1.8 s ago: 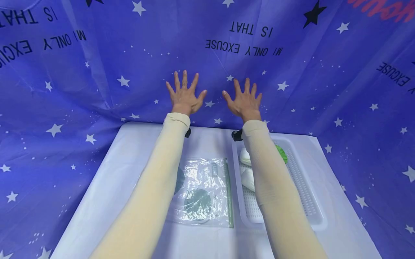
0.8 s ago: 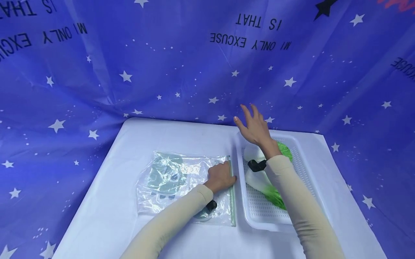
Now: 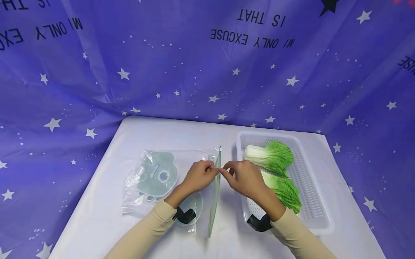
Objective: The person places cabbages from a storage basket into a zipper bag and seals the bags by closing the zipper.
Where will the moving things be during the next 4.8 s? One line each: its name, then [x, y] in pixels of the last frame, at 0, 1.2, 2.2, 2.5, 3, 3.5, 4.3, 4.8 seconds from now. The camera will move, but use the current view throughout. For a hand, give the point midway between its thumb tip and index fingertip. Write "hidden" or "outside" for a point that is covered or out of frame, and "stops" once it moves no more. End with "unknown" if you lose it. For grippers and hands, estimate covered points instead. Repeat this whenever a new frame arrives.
clear zipper bag with green seal: [174, 189] [171, 177] stops
napa cabbage: [279, 189] [279, 189] [279, 189] [279, 189] [279, 189] [279, 189] [268, 185] [267, 182]
left hand: [213, 173] [197, 159] [202, 162] [201, 166] [195, 163] [196, 161] [200, 165] [201, 166]
right hand: [222, 170] [207, 185] [210, 189] [206, 189] [206, 188] [229, 177] [273, 191] [276, 182]

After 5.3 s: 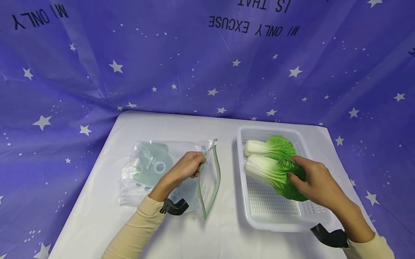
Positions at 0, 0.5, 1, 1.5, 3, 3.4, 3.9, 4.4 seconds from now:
clear zipper bag with green seal: [169, 175] [168, 175] [170, 176] [173, 178] [177, 161] [174, 159] [183, 146] [188, 155]
napa cabbage: [275, 174] [268, 182] [235, 184] [226, 184] [209, 166] [204, 160] [212, 155] [214, 169]
left hand: [201, 164] [200, 163] [202, 166] [205, 166] [212, 175] [215, 174] [216, 176] [205, 166]
right hand: [287, 172] [280, 174] [243, 176] [230, 172] [220, 167] [217, 171] [221, 163] [221, 164]

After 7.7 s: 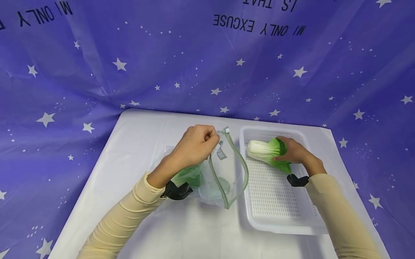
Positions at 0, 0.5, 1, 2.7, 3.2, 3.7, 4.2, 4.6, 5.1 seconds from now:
clear zipper bag with green seal: [204, 171] [204, 172] [204, 168] [205, 163] [220, 145] [223, 152] [228, 144] [218, 140] [213, 143]
napa cabbage: [187, 176] [187, 176] [187, 176] [190, 178] [214, 158] [204, 155] [205, 148] [209, 145] [198, 143]
napa cabbage: [271, 153] [269, 157] [291, 145] [213, 180] [232, 164] [232, 183] [236, 169] [225, 160] [227, 156]
left hand: [212, 143] [212, 142] [209, 139] [198, 131] [179, 113] [194, 120] [215, 137] [193, 123] unknown
right hand: [275, 148] [279, 154] [301, 142] [239, 152] unknown

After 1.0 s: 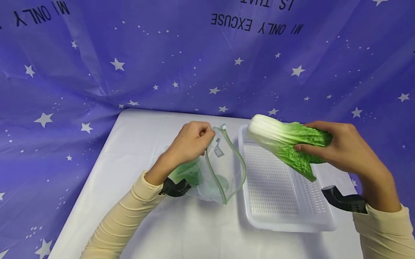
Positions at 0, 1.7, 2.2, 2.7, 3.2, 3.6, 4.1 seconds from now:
clear zipper bag with green seal: [202, 167] [204, 161] [218, 144] [221, 151] [227, 143] [217, 139] [212, 141]
napa cabbage: [185, 173] [189, 177] [212, 157] [202, 154] [204, 147] [207, 143] [197, 142]
napa cabbage: [289, 142] [211, 173] [229, 160] [226, 171] [230, 161] [221, 153] [223, 151]
left hand: [208, 138] [196, 130] [177, 112] [192, 119] [213, 135] [192, 122] unknown
right hand: [299, 141] [238, 151] unknown

